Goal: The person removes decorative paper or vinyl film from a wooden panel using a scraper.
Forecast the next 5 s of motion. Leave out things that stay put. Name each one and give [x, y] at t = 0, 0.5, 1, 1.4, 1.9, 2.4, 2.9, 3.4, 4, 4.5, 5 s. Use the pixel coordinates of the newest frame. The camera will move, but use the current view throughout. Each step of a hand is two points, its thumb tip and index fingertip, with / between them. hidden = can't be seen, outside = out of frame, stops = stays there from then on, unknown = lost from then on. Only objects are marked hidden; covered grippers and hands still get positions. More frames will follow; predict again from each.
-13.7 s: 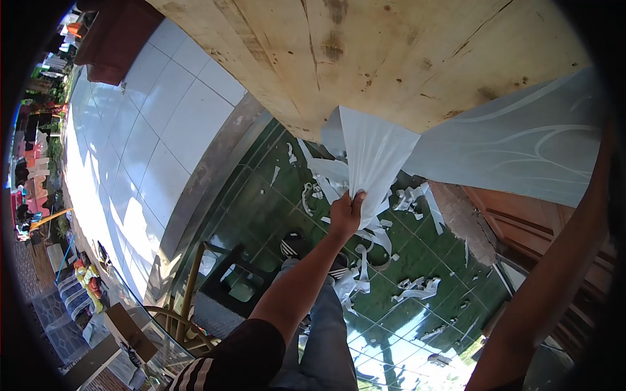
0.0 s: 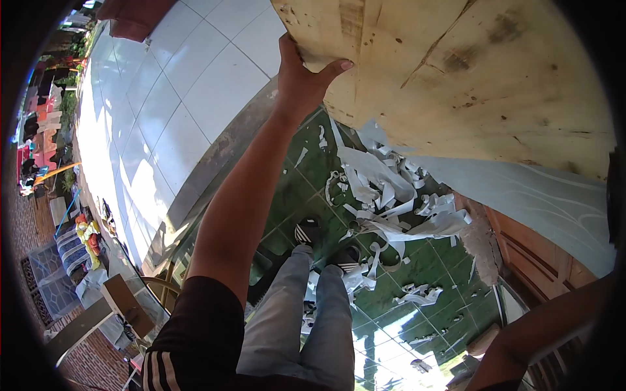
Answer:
large wooden panel: [460, 98] [475, 57] [470, 58] [446, 76] [425, 105] [411, 122] [415, 123] [429, 122] [442, 88] [439, 83] [436, 82]
scraper with wooden handle: hidden [486, 262] [431, 190] [435, 174] [433, 171] [435, 171] [433, 171] [416, 169] [395, 138] [395, 139] [389, 137]
left hand: [349, 64]/[308, 32] [350, 68]/[306, 37] [352, 69]/[299, 33] [354, 61]/[298, 26] [355, 49]/[307, 17] [355, 59]/[306, 25] [352, 57]/[299, 24] [352, 56]/[291, 25] [328, 98]/[319, 84] [324, 98]/[324, 84] [324, 99]/[324, 84]

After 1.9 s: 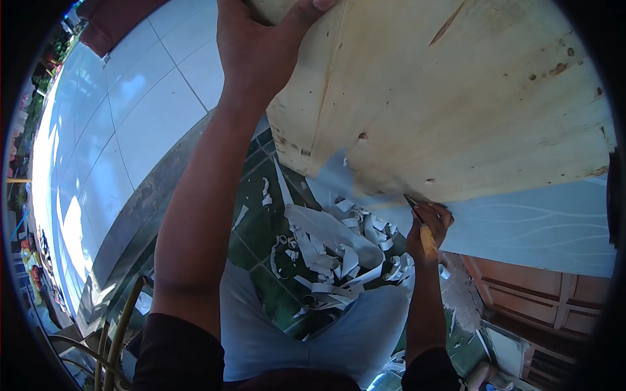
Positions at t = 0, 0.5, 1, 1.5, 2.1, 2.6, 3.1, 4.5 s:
large wooden panel: [450, 108] [421, 143] [425, 146] [454, 139] [450, 98] [446, 90] [442, 88] [456, 109]
scraper with wooden handle: [423, 227] [425, 227] [423, 227] [402, 227] [377, 181] [378, 183] [366, 181] [413, 184]
left hand: outside outside outside outside [273, 122]/[262, 107] [267, 124]/[269, 107] [267, 125]/[269, 106] [342, 158]/[335, 169]
right hand: [416, 214]/[416, 209] [415, 213]/[414, 210] [414, 214]/[412, 211] [387, 215]/[388, 213] [359, 172]/[359, 169] [361, 170]/[361, 168] [357, 168]/[355, 165] [385, 183]/[386, 177]

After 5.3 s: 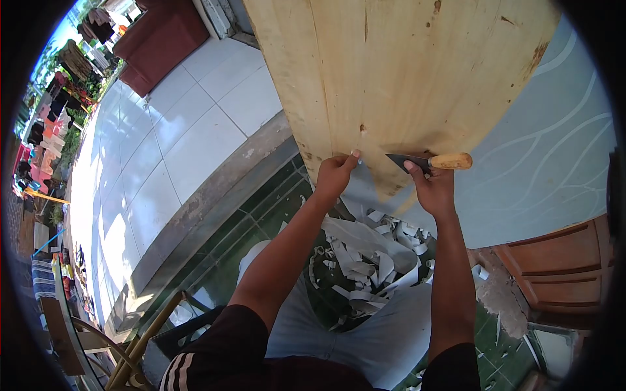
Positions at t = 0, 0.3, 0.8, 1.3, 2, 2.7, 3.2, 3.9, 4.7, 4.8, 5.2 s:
large wooden panel: [425, 93] [427, 97] [426, 100] [422, 100] [424, 102] [414, 110] [412, 117] stops
scraper with wooden handle: [428, 162] [428, 160] [428, 159] [428, 160] [429, 158] [429, 159] [430, 155] [431, 152] [432, 150] [431, 150] [429, 156]
narrow strip of film: [359, 178] [358, 173] [357, 160] [354, 169] [358, 162] [359, 184] [360, 200] [357, 238] [351, 209] stops
left hand: [357, 153]/[356, 167] [356, 158]/[358, 167] [366, 159]/[356, 170] [357, 182]/[353, 190] [364, 160]/[359, 167] [359, 198]/[353, 208] [354, 230]/[351, 236] [345, 285]/[344, 285] [350, 253]/[344, 249] [346, 235]/[341, 232] [338, 222]/[337, 221]
right hand: [407, 164]/[408, 159] [406, 162]/[408, 158] [407, 160]/[407, 157] [406, 159]/[407, 157] [405, 156]/[406, 154] [405, 158]/[408, 156] [404, 154]/[410, 168] [406, 154]/[416, 172] [407, 151]/[417, 170] [406, 152]/[414, 165] [404, 156]/[408, 157]

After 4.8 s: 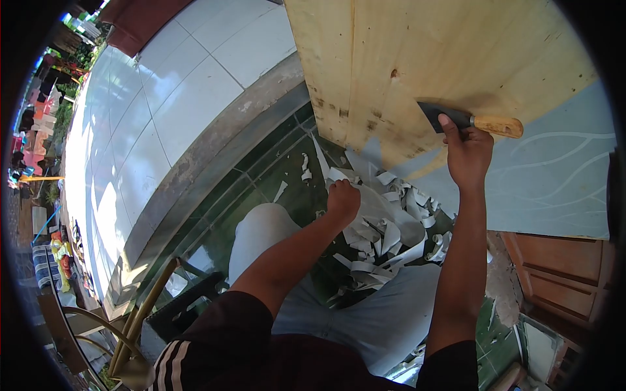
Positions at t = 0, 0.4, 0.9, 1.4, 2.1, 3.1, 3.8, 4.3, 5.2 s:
large wooden panel: [450, 78] [451, 79] [439, 82] [431, 84] [430, 82] [430, 87] [436, 87] [439, 94] [439, 94]
scraper with wooden handle: [469, 120] [468, 127] [424, 162] [381, 171] [386, 164] [396, 167] [390, 163] [403, 168] [387, 163]
left hand: [353, 200]/[347, 197] [345, 186]/[343, 184] [345, 174]/[342, 171] [337, 161]/[310, 137] [327, 130]/[303, 102] [329, 130]/[302, 100] [329, 125]/[304, 100] [374, 147]/[371, 149] [365, 160]/[360, 156]
right hand: [441, 118]/[446, 134] [439, 121]/[442, 123] [407, 155]/[407, 146] [386, 174]/[379, 160] [385, 164]/[381, 151] [388, 166]/[385, 153] [387, 162]/[385, 153] [395, 165]/[393, 159] [381, 159]/[380, 151]

